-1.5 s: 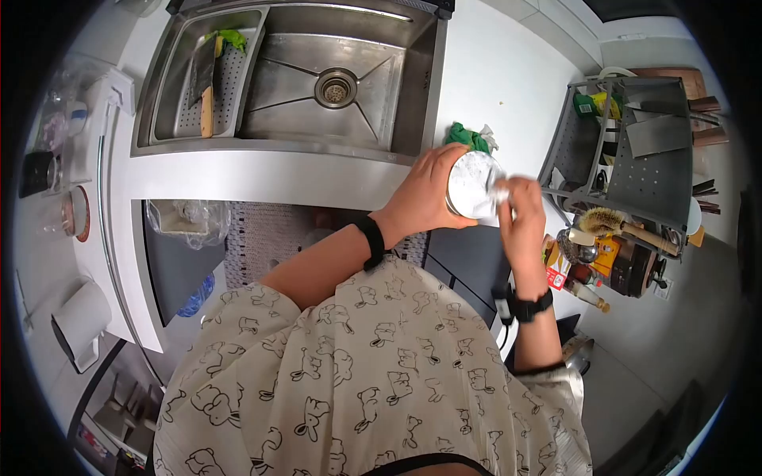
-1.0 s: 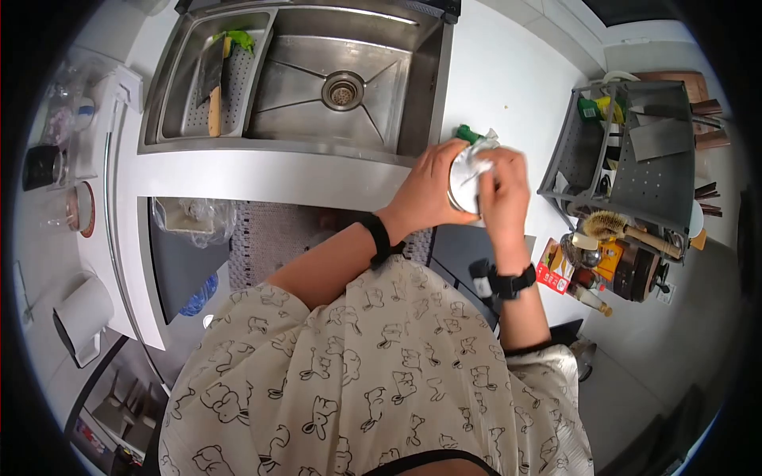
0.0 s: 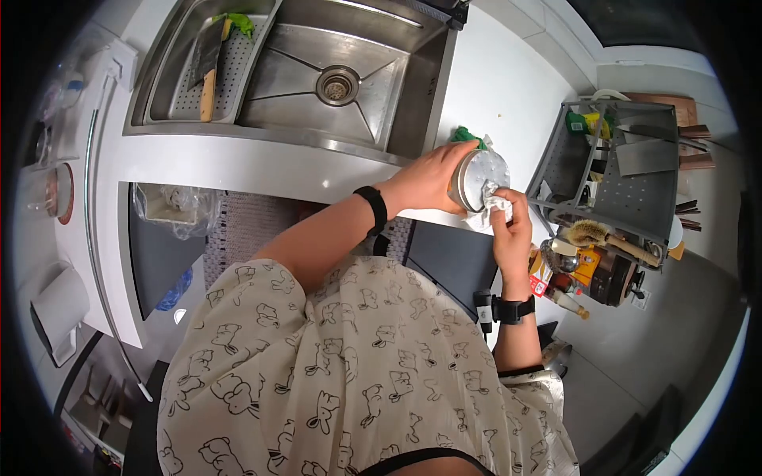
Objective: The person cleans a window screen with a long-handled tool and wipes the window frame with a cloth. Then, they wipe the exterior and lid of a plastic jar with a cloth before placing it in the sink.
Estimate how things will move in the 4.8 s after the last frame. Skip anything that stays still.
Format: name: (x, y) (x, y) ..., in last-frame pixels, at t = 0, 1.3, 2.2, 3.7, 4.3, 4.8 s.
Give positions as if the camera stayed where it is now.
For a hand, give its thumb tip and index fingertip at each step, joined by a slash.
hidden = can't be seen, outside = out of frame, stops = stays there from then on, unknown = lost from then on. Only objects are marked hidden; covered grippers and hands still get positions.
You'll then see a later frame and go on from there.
clear plastic jar with orange label: (466, 182) (444, 180) (434, 158) (459, 189) (451, 162) (441, 149)
round gray jar lid: (485, 181) (462, 131) (449, 99) hidden (485, 89) (478, 69)
crumpled white wipe: (492, 206) (453, 214) (455, 224) (526, 131) (493, 202) (469, 219)
left hand: (467, 213)/(474, 145) (455, 137)/(448, 139) (419, 104)/(448, 129) (462, 138)/(471, 148) (454, 136)/(447, 100) (427, 93)/(463, 109)
right hand: (499, 209)/(498, 197) (474, 216)/(451, 206) (461, 231)/(449, 227) (528, 156)/(524, 140) (498, 223)/(487, 222) (470, 240)/(473, 222)

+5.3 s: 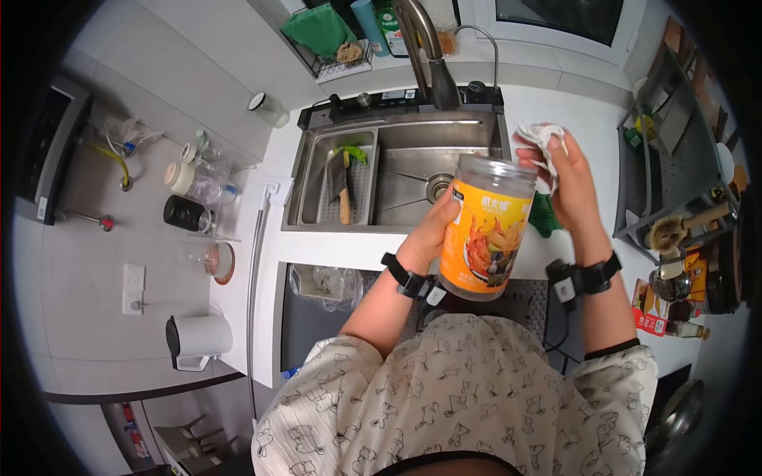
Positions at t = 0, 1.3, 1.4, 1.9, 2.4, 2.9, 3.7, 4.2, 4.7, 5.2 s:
clear plastic jar with orange label: (486, 230) (485, 200) (477, 191) (473, 186) (473, 194) (489, 230) (481, 216) (482, 196) (501, 229) (472, 191)
round gray jar lid: (497, 169) (483, 137) (477, 133) (469, 133) (473, 139) (477, 144) (482, 154) (473, 137) (498, 162) (470, 136)
crumpled white wipe: (542, 148) (511, 134) (489, 174) (467, 260) (488, 219) (494, 185) (502, 228) (526, 185) (530, 142) (506, 179)
left hand: (456, 202)/(484, 175) (458, 185)/(476, 175) (445, 179)/(478, 177) (454, 180)/(460, 162) (433, 187)/(477, 183) (455, 202)/(488, 201) (439, 190)/(481, 190) (449, 181)/(457, 160) (442, 200)/(495, 200) (454, 180)/(474, 173)
right hand: (545, 141)/(526, 131) (515, 146)/(500, 128) (503, 200)/(481, 178) (486, 253)/(464, 250) (507, 224)/(483, 204) (509, 177)/(489, 158) (515, 254)/(493, 229) (524, 203)/(525, 165) (533, 177)/(530, 150) (515, 216)/(507, 185)

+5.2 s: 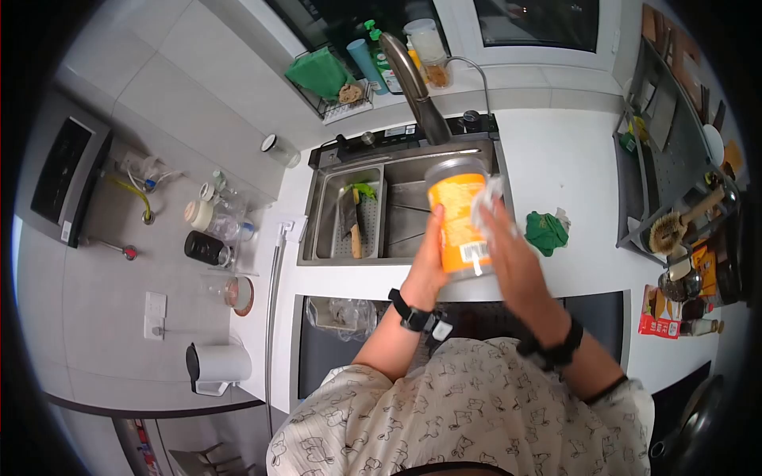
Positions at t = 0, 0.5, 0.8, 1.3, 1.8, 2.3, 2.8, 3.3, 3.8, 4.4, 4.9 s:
clear plastic jar with orange label: (462, 219) (452, 219) (465, 245) (436, 234) (450, 248) (462, 222) (458, 207) (466, 211) (429, 276) (418, 245) (432, 200)
round gray jar lid: (456, 168) (449, 158) (462, 175) (432, 166) hidden hidden hidden hidden (439, 249) (454, 225) (471, 185)
crumpled white wipe: (486, 205) (457, 245) (460, 188) (433, 234) (440, 177) (475, 205) (435, 217) (530, 211) (569, 225) (584, 197) (584, 197)
left hand: (442, 210)/(464, 202) (411, 203)/(459, 193) (414, 220)/(464, 206) (401, 232)/(455, 210) (418, 223)/(475, 219) (425, 201)/(463, 188) (443, 212)/(467, 198) (432, 196)/(461, 184) (436, 296)/(399, 243) (437, 275)/(420, 209) (414, 224)/(391, 171)
right hand: (496, 238)/(489, 210) (488, 262)/(458, 248) (490, 237)/(459, 222) (471, 261)/(441, 255) (470, 192)/(443, 190) (501, 223)/(472, 213) (462, 249)/(437, 238) (547, 227)/(533, 209) (575, 212)/(574, 210) (465, 239)/(456, 185) (467, 188)/(481, 179)

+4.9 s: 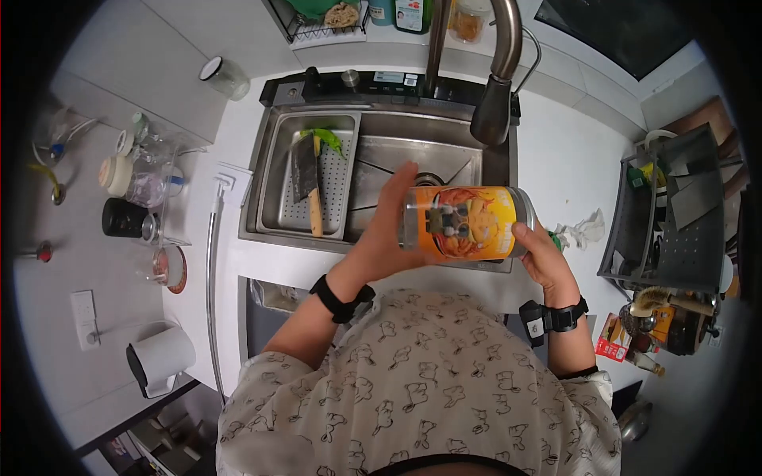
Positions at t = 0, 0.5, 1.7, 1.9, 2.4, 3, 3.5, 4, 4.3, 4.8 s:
clear plastic jar with orange label: (464, 223) (418, 228) (428, 202) (434, 197) (454, 208) (463, 211) (452, 210) (440, 202) (445, 210) (447, 206)
round gray jar lid: (524, 223) (481, 240) hidden hidden hidden hidden hidden (536, 181) stops
left hand: (439, 257)/(418, 169) (372, 199)/(397, 202) (383, 178)/(418, 183) (399, 181)/(428, 187) (422, 187)/(449, 192) (430, 188)/(455, 194) (415, 182)/(444, 187) (414, 181)/(441, 186) (412, 182)/(436, 186) (421, 184)/(435, 181)
right hand: (515, 223)/(515, 195) (484, 270)/(464, 230) (471, 132)/(451, 106) (453, 124)/(430, 97) (446, 128)/(419, 109) (427, 115)/(418, 103) (497, 107)/(484, 102) (465, 231)/(468, 167) (472, 221)/(469, 171) (479, 196)/(468, 164)

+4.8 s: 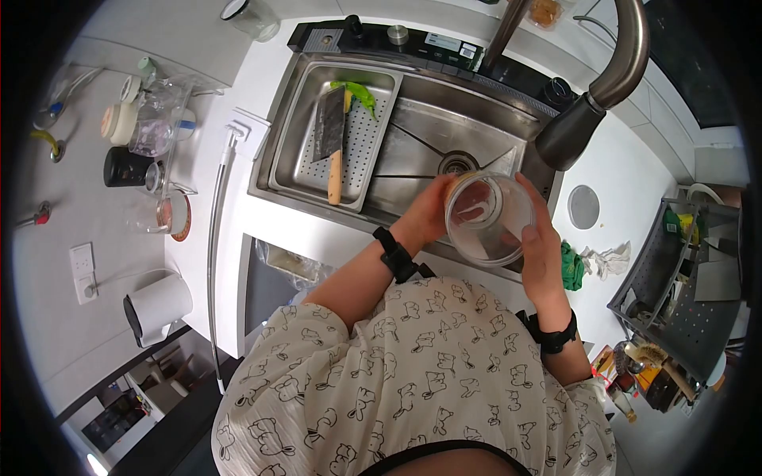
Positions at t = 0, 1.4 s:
clear plastic jar with orange label: (487, 217) (483, 199)
left hand: (461, 179)/(477, 178) (439, 163)/(463, 167)
right hand: (529, 228)/(524, 182) (486, 170)/(457, 170)

